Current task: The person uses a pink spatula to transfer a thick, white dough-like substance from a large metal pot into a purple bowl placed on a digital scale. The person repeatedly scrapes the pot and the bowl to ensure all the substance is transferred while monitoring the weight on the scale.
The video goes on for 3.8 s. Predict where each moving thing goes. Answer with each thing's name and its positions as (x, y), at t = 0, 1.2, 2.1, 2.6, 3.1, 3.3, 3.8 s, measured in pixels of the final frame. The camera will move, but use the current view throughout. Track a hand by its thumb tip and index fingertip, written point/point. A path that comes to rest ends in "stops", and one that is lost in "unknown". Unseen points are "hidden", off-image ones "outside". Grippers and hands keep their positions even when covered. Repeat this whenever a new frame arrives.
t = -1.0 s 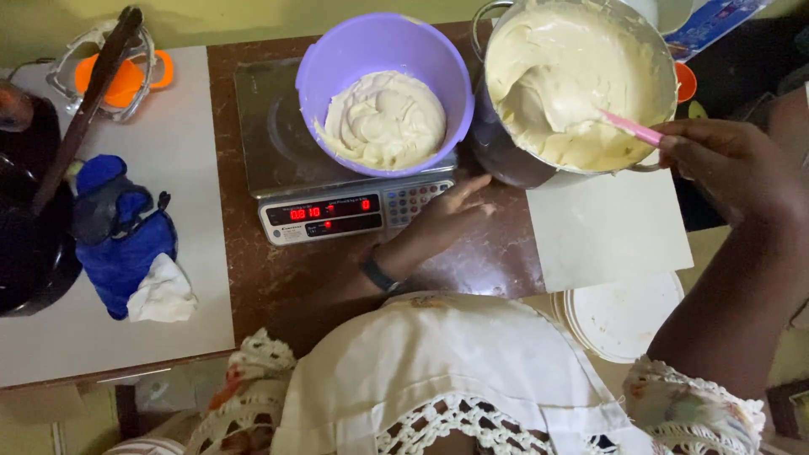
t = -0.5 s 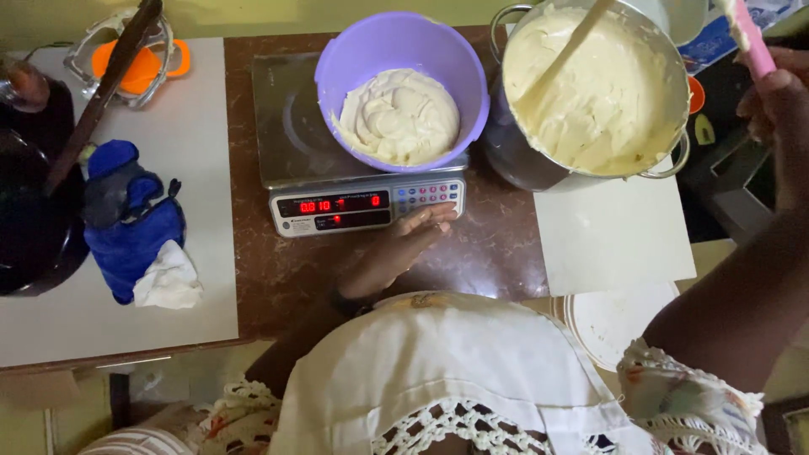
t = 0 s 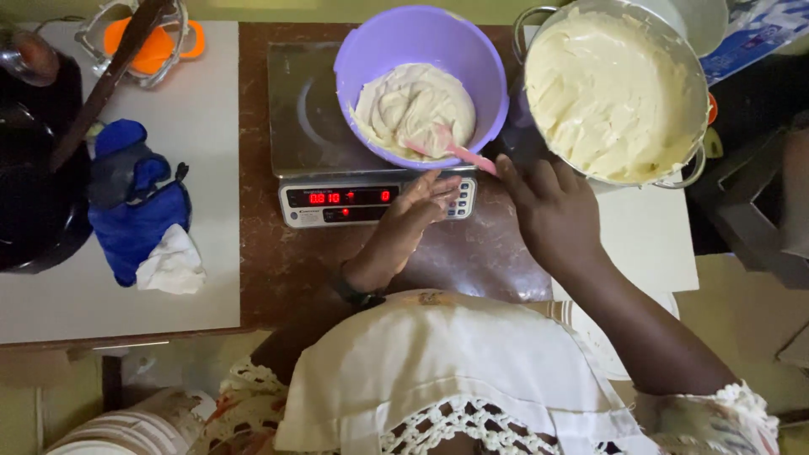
pink spatula: (455, 150) (608, 137) (465, 124) (530, 143) (566, 110) (576, 128) (662, 82)
left hand: (446, 203)/(444, 164) (439, 219)/(448, 192) (438, 206)/(437, 170) (434, 201)/(438, 169) (432, 211)/(437, 182) stops
right hand: (529, 185)/(506, 159) (661, 174)/(658, 160) (509, 183)/(508, 159) (622, 172)/(598, 157) (626, 123)/(604, 109) (633, 146)/(620, 135) (707, 142)/(689, 124)

